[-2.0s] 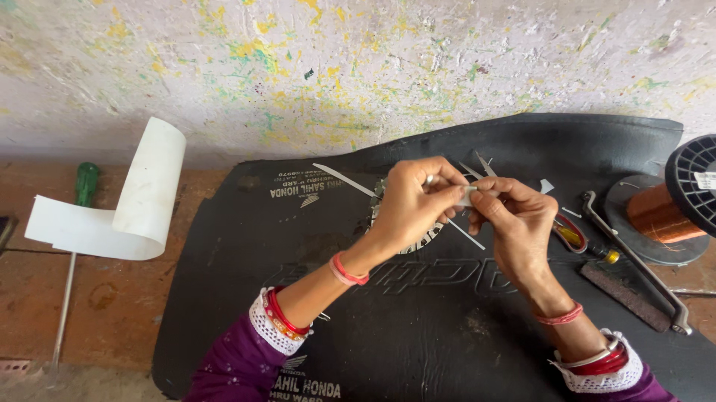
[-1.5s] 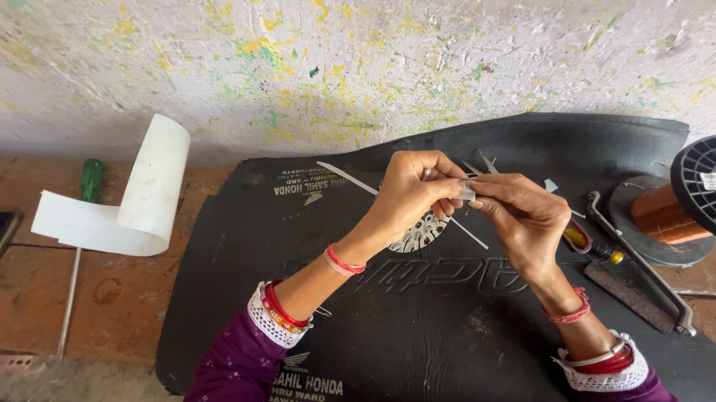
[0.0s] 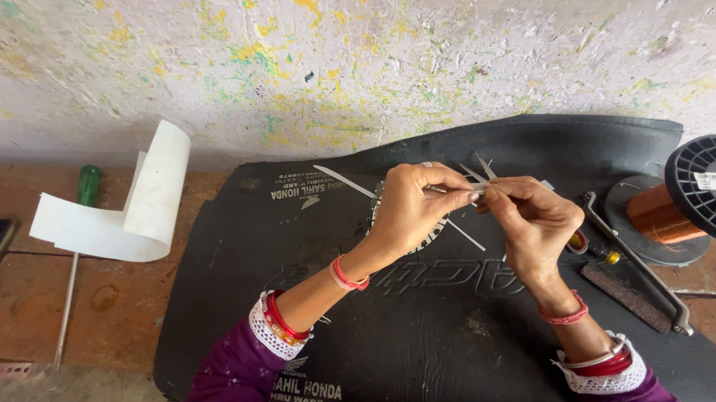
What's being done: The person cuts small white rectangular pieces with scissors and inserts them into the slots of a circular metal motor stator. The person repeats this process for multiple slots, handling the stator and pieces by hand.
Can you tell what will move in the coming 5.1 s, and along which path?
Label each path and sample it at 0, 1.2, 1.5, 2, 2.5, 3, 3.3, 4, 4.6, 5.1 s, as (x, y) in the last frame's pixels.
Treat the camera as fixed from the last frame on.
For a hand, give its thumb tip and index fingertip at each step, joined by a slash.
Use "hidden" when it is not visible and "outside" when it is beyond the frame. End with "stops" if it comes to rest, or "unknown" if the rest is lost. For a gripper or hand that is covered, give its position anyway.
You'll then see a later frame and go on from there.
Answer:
small white insulation piece: (475, 195) (435, 166) (428, 171) (425, 170) (424, 169) (424, 170) (422, 169) (424, 171) stops
left hand: (470, 195)/(472, 189) (413, 144)/(420, 140) (420, 161)/(423, 157) stops
right hand: (492, 191)/(489, 187) (448, 164)/(449, 166) (436, 174)/(440, 177) (432, 170)/(441, 177) (432, 174)/(441, 175) (428, 171)/(437, 172) (430, 173)/(429, 163) (425, 167)/(428, 160) (436, 183)/(434, 175) (426, 185)/(426, 171)

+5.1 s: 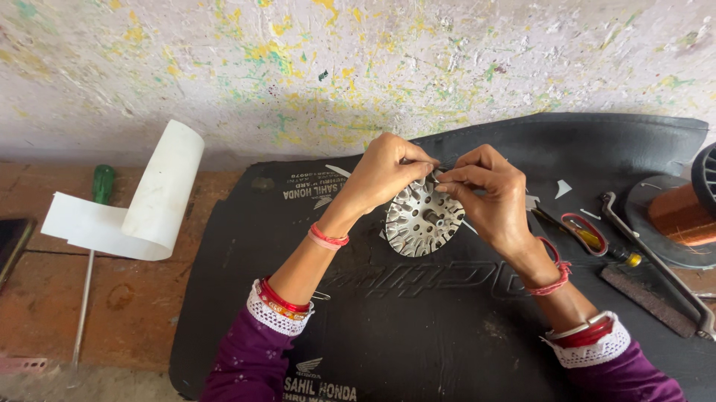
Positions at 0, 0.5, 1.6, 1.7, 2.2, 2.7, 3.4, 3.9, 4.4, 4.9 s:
left hand: (431, 167)/(436, 162) (431, 168)/(433, 164) (440, 178)/(429, 170) (436, 180)/(426, 173) (435, 179)/(422, 177) (431, 167)/(415, 178) (423, 169)/(429, 160) (419, 170)/(428, 160) (422, 170)/(429, 163) (429, 184)/(417, 175)
right hand: (440, 186)/(440, 172) (451, 174)/(446, 158) (455, 172)/(446, 160) (460, 170)/(447, 159) (470, 165)/(456, 158) (468, 167)/(454, 161) (436, 187)/(438, 167) (433, 183)/(429, 170) (443, 179)/(437, 166) (449, 181)/(440, 166)

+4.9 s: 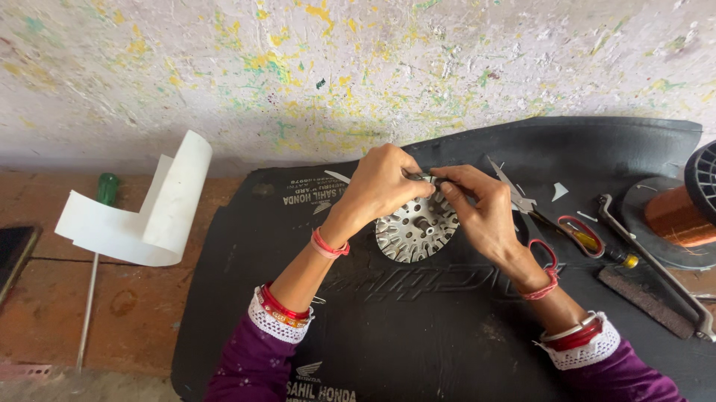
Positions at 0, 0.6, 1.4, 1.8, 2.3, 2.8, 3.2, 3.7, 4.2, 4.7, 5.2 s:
round slotted metal stator: (417, 218) (418, 219) (419, 218) (419, 217) (418, 217) (418, 218) (420, 218) (416, 220) (416, 221) (420, 219) (420, 236)
left hand: (427, 190)/(415, 181) (430, 180)/(421, 182) (427, 174)/(416, 179) (428, 179)/(406, 194) (426, 174)/(405, 192) (424, 171)/(413, 186) (423, 173)/(412, 185) (423, 174)/(410, 185) (421, 172)/(406, 186) (427, 189)/(415, 191) (420, 245)/(427, 211)
right hand: (446, 187)/(437, 173) (450, 188)/(437, 174) (438, 193)/(439, 166) (434, 198)/(439, 170) (434, 197)/(438, 169) (434, 191)/(431, 178) (454, 189)/(422, 177) (426, 189)/(425, 175) (431, 192)/(428, 180) (443, 199)/(438, 176) (461, 237)/(457, 215)

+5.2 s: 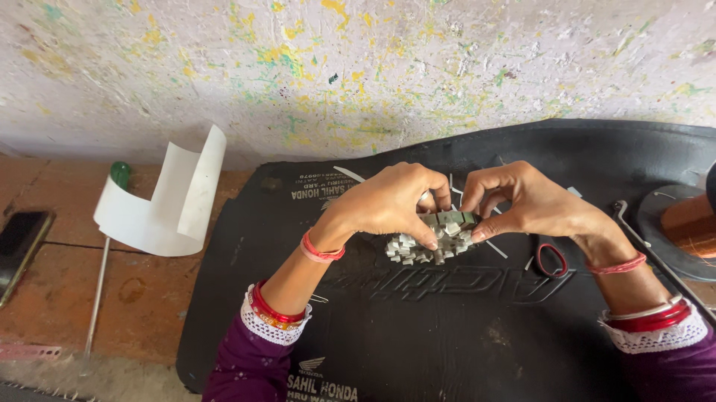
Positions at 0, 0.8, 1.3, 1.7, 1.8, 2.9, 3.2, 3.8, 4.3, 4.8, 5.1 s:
round slotted metal stator: (432, 237) (444, 239) (447, 234) (440, 218) (438, 219) (446, 225) (439, 220) (448, 187) (454, 185) stops
small white insulation piece: hidden hidden (393, 238) (393, 238) (393, 238) (393, 238) (393, 238) (393, 238) (393, 238) (401, 235) (433, 235)
scissors with black and red handles: (539, 237) (539, 237) (539, 237) (539, 237) (539, 237) (539, 237) (539, 237) (539, 237) (539, 237) (539, 237) (557, 231)
left hand: (432, 246)/(440, 213) (402, 246)/(439, 216) (403, 243)/(435, 221) (433, 206)/(436, 167) (444, 187)/(449, 163) (453, 191)/(449, 184) (434, 187)/(429, 167) (431, 155)/(431, 150) (384, 188)/(374, 182) (400, 234)/(393, 219) (425, 226)/(427, 224)
right hand: (474, 240)/(470, 218) (490, 246)/(490, 227) (494, 235)/(493, 218) (477, 207)/(472, 191) (474, 204)/(467, 185) (468, 207)/(464, 179) (474, 210)/(478, 202) (489, 168)/(490, 167) (521, 158)/(517, 156) (541, 206)/(545, 195) (536, 253)/(579, 224)

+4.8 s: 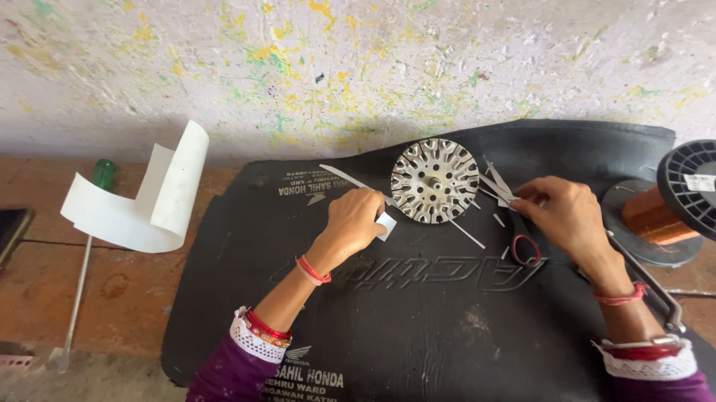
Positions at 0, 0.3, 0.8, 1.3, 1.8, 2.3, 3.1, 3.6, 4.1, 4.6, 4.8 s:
small white insulation piece: (385, 226) (414, 223) (462, 210) (460, 164) (472, 178) (482, 187) (482, 195) (479, 199) (474, 187) (482, 175) (488, 183)
scissors with black and red handles: (516, 210) (520, 213) (527, 220) (506, 210) (484, 216) (490, 217) (490, 225) (488, 226) (497, 223) (493, 222) (491, 223)
left hand: (385, 230)/(378, 216) (408, 222)/(410, 220) (454, 207)/(458, 203) (460, 161)/(463, 156) (479, 181)/(479, 180) (484, 190)/(486, 188) (493, 200)/(496, 196) (495, 202)/(498, 199) (487, 202)/(497, 193) (486, 186)/(485, 189) (493, 193)/(489, 197)
right hand: (516, 202)/(520, 191) (513, 246)/(551, 219) (527, 249)/(545, 253) (491, 261)/(488, 249) (483, 288)/(471, 266) (487, 292)/(481, 282) (477, 303)/(478, 288) (467, 294)/(480, 293) (470, 285)/(479, 284) (473, 293)/(474, 265) (472, 298)/(470, 267)

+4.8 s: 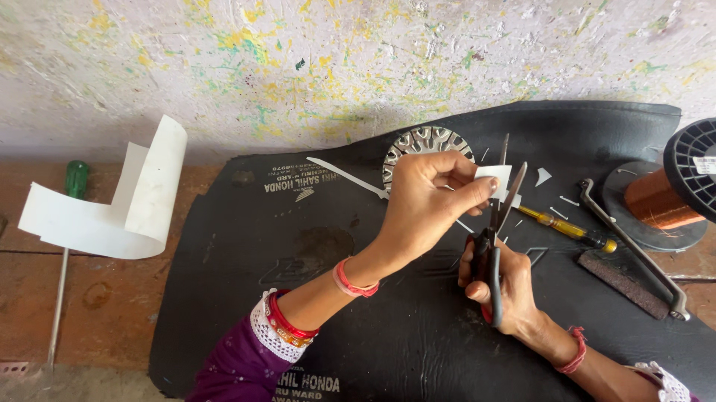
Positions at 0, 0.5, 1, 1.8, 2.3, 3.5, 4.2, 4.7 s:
small white insulation piece: (493, 182) (493, 186) (484, 184) (473, 176) (459, 166) (477, 185) stops
scissors with black and red handles: (496, 227) (497, 225) (492, 223) (488, 214) (495, 207) (488, 220) stops
left hand: (492, 183)/(487, 187) (493, 188)/(485, 196) (487, 183)/(480, 191) (476, 174)/(472, 179) (460, 164)/(459, 157) (479, 183)/(482, 185) (482, 185)/(483, 190) (482, 185)/(480, 192)
right hand: (471, 296)/(467, 260) (480, 293)/(469, 261) (478, 290)/(471, 273) (463, 267)/(470, 274) (474, 266)/(474, 263) (485, 284)/(462, 259) (479, 285)/(475, 278) (470, 276)/(476, 281)

